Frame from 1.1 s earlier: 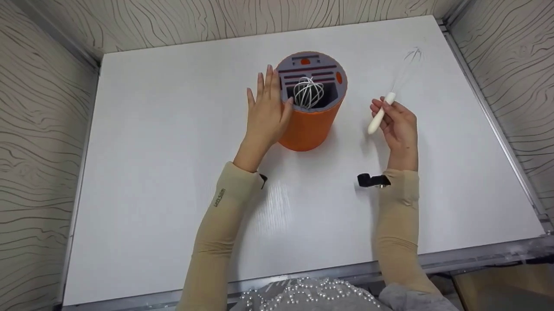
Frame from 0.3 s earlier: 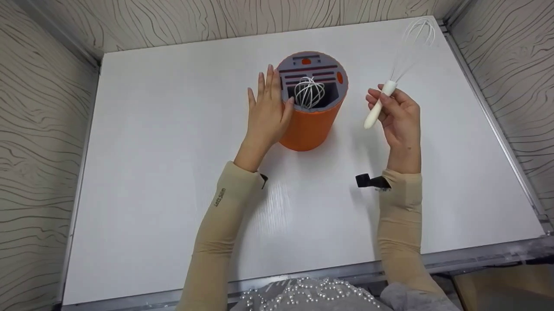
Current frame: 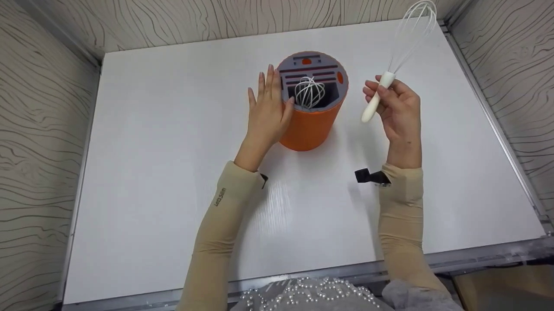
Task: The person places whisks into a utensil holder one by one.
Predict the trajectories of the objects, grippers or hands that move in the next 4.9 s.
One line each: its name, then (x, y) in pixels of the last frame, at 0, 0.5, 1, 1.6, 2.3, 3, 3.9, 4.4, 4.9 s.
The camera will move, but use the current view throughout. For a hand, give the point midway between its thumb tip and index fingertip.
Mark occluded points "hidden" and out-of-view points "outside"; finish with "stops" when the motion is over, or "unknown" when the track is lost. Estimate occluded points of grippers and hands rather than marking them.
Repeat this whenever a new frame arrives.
white wire whisk: (392, 70) (388, 60) (383, 53) (370, 46) (354, 49) (345, 58) (340, 76) (335, 80) (333, 83)
right hand: (383, 90) (377, 81) (372, 74) (359, 68) (345, 71) (341, 75) (349, 74) stops

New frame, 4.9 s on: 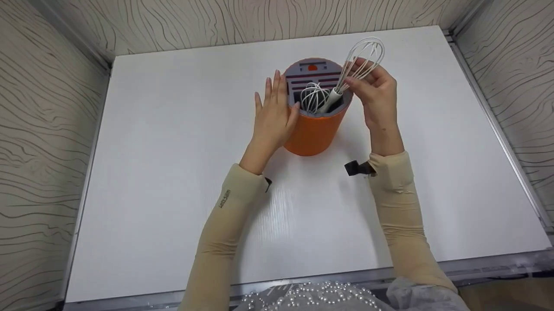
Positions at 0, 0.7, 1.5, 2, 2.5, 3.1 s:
white wire whisk: (338, 89) (337, 90) (336, 93) (334, 94) (334, 96) (329, 100)

